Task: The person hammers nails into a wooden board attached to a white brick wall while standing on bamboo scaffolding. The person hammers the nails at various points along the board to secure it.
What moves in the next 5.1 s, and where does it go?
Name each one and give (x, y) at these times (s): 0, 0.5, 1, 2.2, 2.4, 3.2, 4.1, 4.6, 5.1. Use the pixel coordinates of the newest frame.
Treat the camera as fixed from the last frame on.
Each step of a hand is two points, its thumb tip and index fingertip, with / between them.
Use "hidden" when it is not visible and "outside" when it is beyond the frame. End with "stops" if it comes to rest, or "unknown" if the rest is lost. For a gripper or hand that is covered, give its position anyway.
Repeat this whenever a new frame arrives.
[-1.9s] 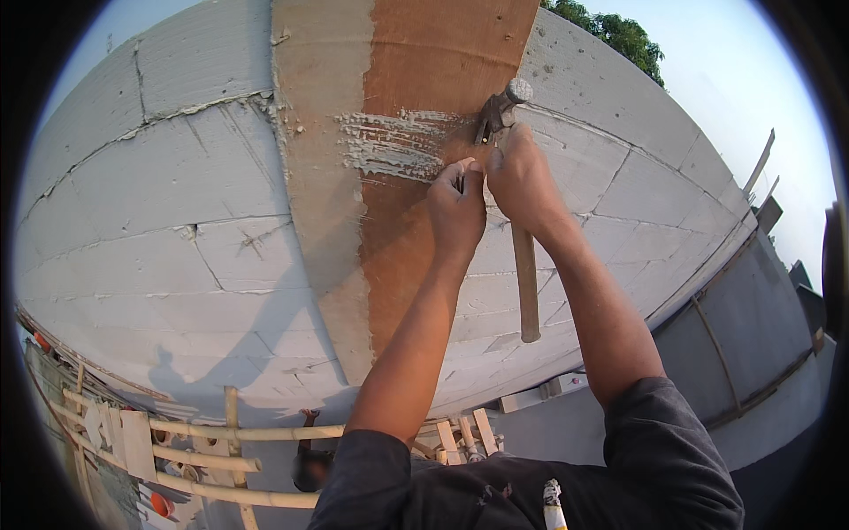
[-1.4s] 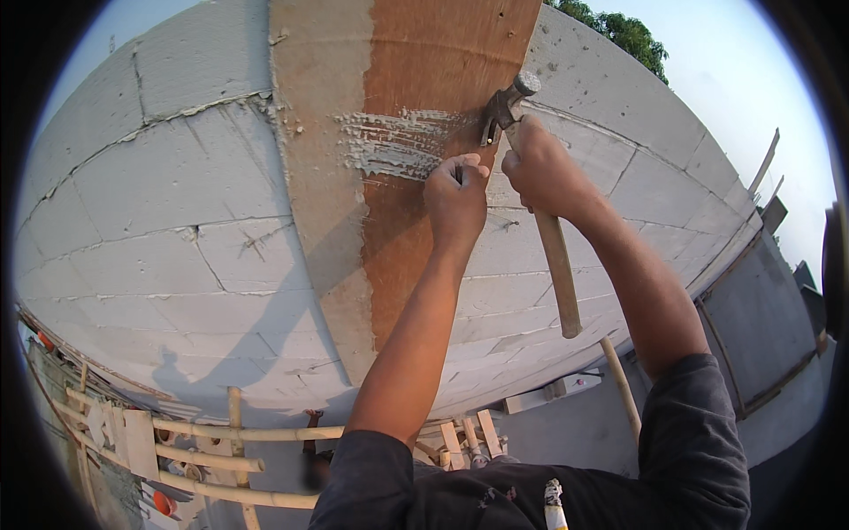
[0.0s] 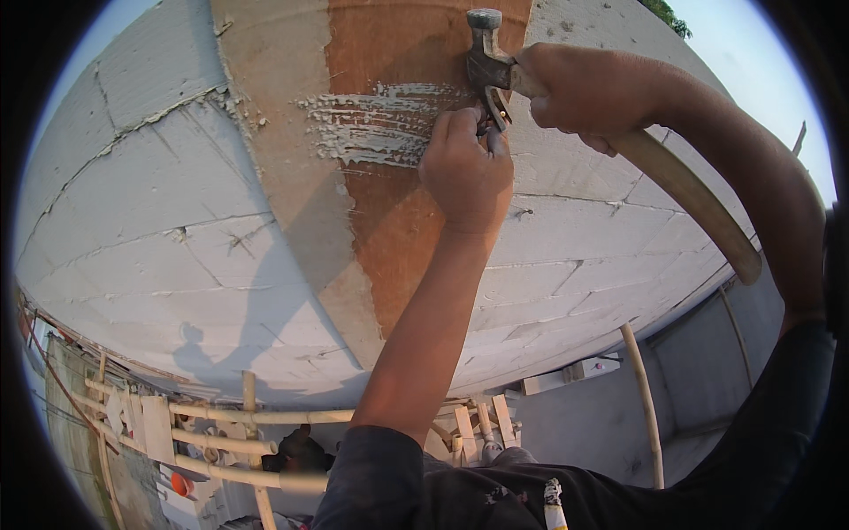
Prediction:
claw hammer with wooden handle: (617, 132) (608, 128) (647, 99) (649, 82) (635, 115) (516, 280) (252, 224) (231, 228) (218, 227)
bunch of dark nails: (483, 135) hidden hidden (510, 130) (506, 127) (420, 289) (285, 331) (275, 356) (263, 388)
left hand: (495, 126)/(480, 117) (500, 128)/(494, 122) (512, 122)/(506, 114) (522, 113)/(510, 115) (512, 108)/(504, 109) (436, 257)/(440, 262) (269, 296)/(275, 324) (247, 301)/(250, 350) (225, 345)/(243, 363)
right hand: (561, 110)/(555, 95) (565, 108)/(559, 96) (576, 92)/(577, 84) (571, 14)/(583, 22) (613, 42)/(614, 53) (499, 219)/(494, 208) (235, 169)/(260, 140) (263, 158)/(266, 180) (204, 151)/(208, 184)

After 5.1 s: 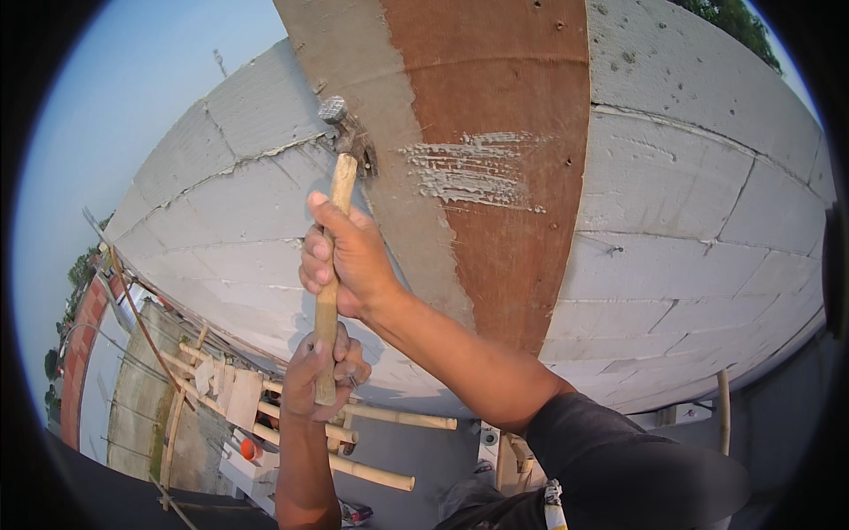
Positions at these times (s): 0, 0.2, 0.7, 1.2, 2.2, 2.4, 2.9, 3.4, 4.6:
claw hammer with wooden handle: (330, 252) (323, 255) (298, 252) (288, 244) (358, 355) (421, 388) (517, 443) (616, 487) (626, 446)
cement-stained plywood board: (464, 172) (464, 172) (464, 172) (464, 172) (507, 249) (569, 265) (621, 326) (700, 371) (727, 361)
bunch of dark nails: (350, 378) (340, 387) (301, 397) (284, 400) (356, 478) (417, 524) outside outside (551, 488)
left hand: (326, 340)/(338, 356) (315, 335)/(322, 354) (253, 329)/(287, 351) (200, 350)/(286, 296) (306, 481)/(358, 407) (370, 529)/(405, 455) outside/(497, 499) outside/(568, 514) (551, 513)/(584, 474)
right hand: (318, 193)/(323, 217) (316, 191)/(321, 216) (314, 156)/(306, 190) (311, 148)/(300, 179) (381, 322)/(372, 340) (671, 275)/(685, 275) (746, 319)/(734, 312) unknown

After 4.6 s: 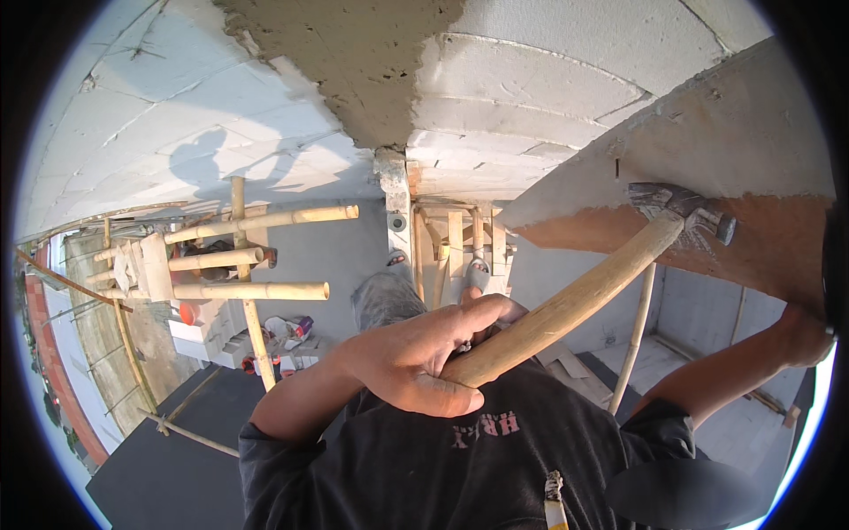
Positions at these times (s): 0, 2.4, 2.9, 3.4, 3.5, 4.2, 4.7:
claw hammer with wooden handle: (584, 294) (393, 245) (382, 248) (368, 235) (362, 242) (385, 250) (564, 230)
cement-stained plywood board: (690, 199) hidden hidden (619, 145) (619, 120) (657, 68) (717, 58)
left hand: (466, 398)/(514, 325) (371, 285)/(372, 269) (369, 303)/(371, 275) (357, 318)/(356, 271) (352, 325)/(351, 281) (372, 362)/(364, 303) (481, 353)/(484, 280)

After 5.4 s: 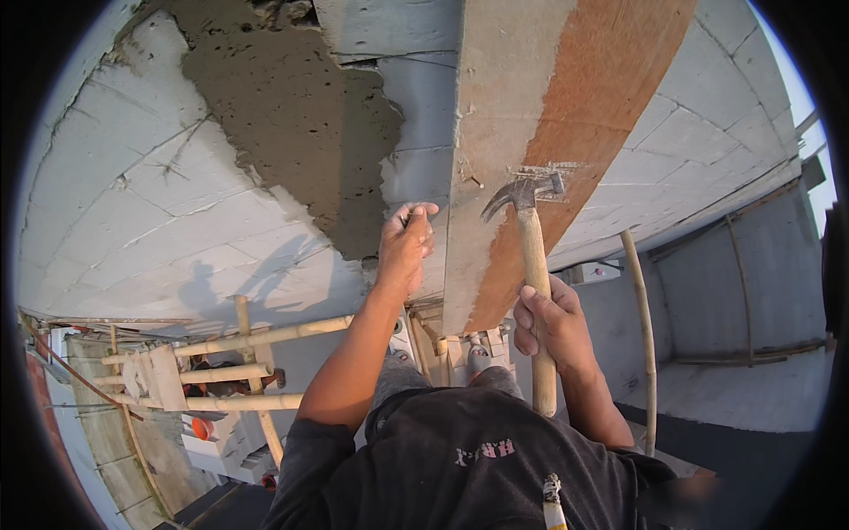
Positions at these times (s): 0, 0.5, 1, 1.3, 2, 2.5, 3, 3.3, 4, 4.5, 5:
claw hammer with wooden handle: (537, 278) (536, 249) (549, 261) (581, 249) (615, 246) (630, 232) (608, 255) (610, 248) (587, 268) (569, 293) (600, 286)
cement-stained plywood board: (544, 146) (529, 147) (531, 147) (534, 139) (581, 168) (570, 157) (569, 166) (551, 161) (543, 176) (551, 175) (560, 188)
bunch of dark nails: (405, 220) (451, 181) (456, 191) (461, 201) (508, 211) (504, 218) (493, 216) (489, 223) (481, 218) (490, 219) (495, 221)
left hand: (424, 207)/(432, 210) (472, 177)/(458, 168) (474, 180)/(468, 179) (477, 190)/(472, 188) (519, 198)/(512, 200) (529, 202)/(521, 212) (517, 199)/(511, 205) (512, 199)/(504, 208) (501, 204)/(488, 216) (513, 202)/(502, 206) (520, 205)/(507, 212)
right hand: (527, 289)/(519, 292) (521, 259)/(524, 268) (574, 275)/(562, 286) (595, 276)/(600, 280) (674, 305)/(679, 297) (688, 279)/(683, 254) (660, 315)/(658, 303) (652, 293)/(646, 272) (632, 334)/(634, 320) (631, 360)/(618, 354) (639, 360)/(640, 339)

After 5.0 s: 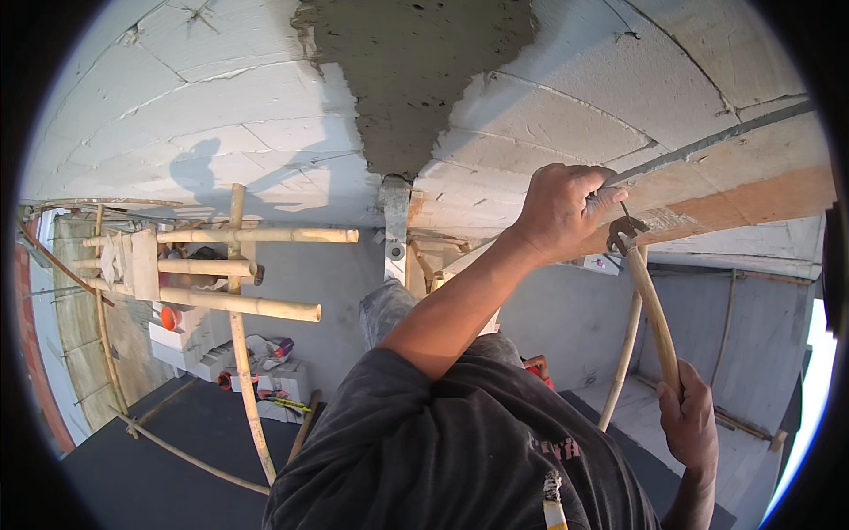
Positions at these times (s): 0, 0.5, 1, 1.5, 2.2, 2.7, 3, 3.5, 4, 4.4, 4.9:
claw hammer with wooden handle: (654, 305) (661, 313) (644, 323) (645, 348) (674, 352) (656, 364) (671, 358) (659, 365) (657, 376) (669, 381) (683, 375)
cement-stained plywood board: (677, 201) (696, 207) (703, 213) (714, 227) (712, 245) (718, 251) (712, 255) (727, 255) (714, 272) (711, 278) (719, 276)
bunch of dark nails: (590, 197) (589, 201) (596, 206) (612, 218) (624, 228) (632, 236) (630, 237) (637, 243) (635, 245) (641, 247) (642, 249)
left hand: (626, 195)/(603, 193) (627, 199)/(598, 202) (630, 206)/(615, 202) (644, 220)/(625, 214) (657, 229)/(644, 219) (665, 239)/(646, 230) (665, 236)/(645, 229) (670, 243)/(651, 236) (668, 253)/(651, 242) stops
right hand: (663, 392)/(669, 372) (662, 391)/(673, 372) (660, 399)/(661, 395) (661, 430)/(653, 426) (673, 426)/(678, 416) (666, 445)/(660, 436) (672, 439)/(675, 428) (671, 446)/(662, 436) (659, 455)/(663, 435) (659, 455)/(663, 442) (678, 442)/(693, 425)

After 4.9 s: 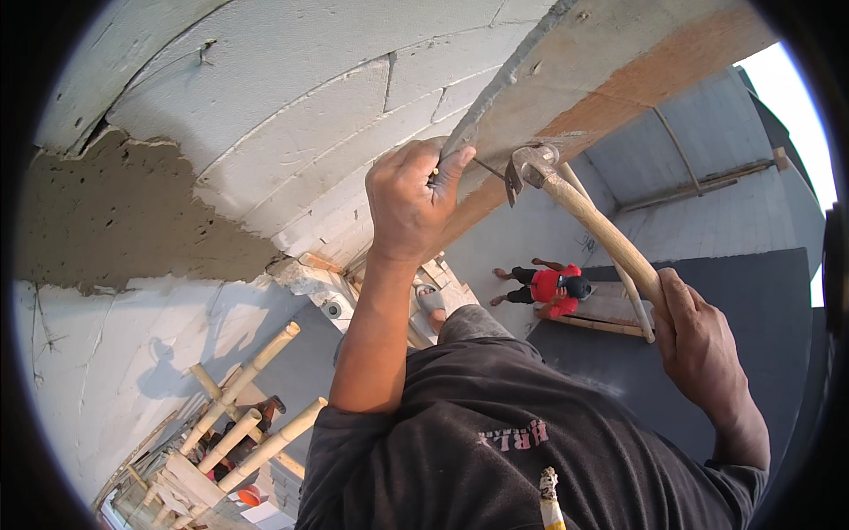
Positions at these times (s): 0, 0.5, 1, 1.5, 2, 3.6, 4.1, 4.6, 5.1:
claw hammer with wooden handle: (610, 238) (558, 261) (558, 268) (570, 268) (582, 256) (467, 186) (485, 136) (441, 153) (484, 136)
cement-stained plywood board: (550, 113) (549, 121) (530, 117) (561, 126) (542, 121) (413, 36) (416, 36) (422, 44) (430, 41)
bunch of dark nails: (432, 178) (428, 179) (411, 173) (427, 181) (409, 177) (335, 137) (352, 141) stops
long steel nail: (488, 168) (488, 168) (488, 168) (488, 168) (488, 168) hidden hidden (361, 114) (359, 111)
left hand: (471, 149)/(449, 154) (465, 153)/(444, 155) (448, 145)/(429, 154) (467, 150)/(447, 155) (450, 149)/(415, 172) (355, 114)/(367, 130) (366, 116)/(377, 137) (364, 123)/(372, 142) (365, 123)/(372, 142)
right hand: (662, 310)/(666, 280) (601, 343)/(602, 314) (603, 339)/(599, 322) (615, 346)/(616, 319) (618, 343)/(616, 314) (452, 227)/(467, 228) (469, 194)/(469, 187) (459, 196)/(471, 195) (469, 184)/(480, 186)

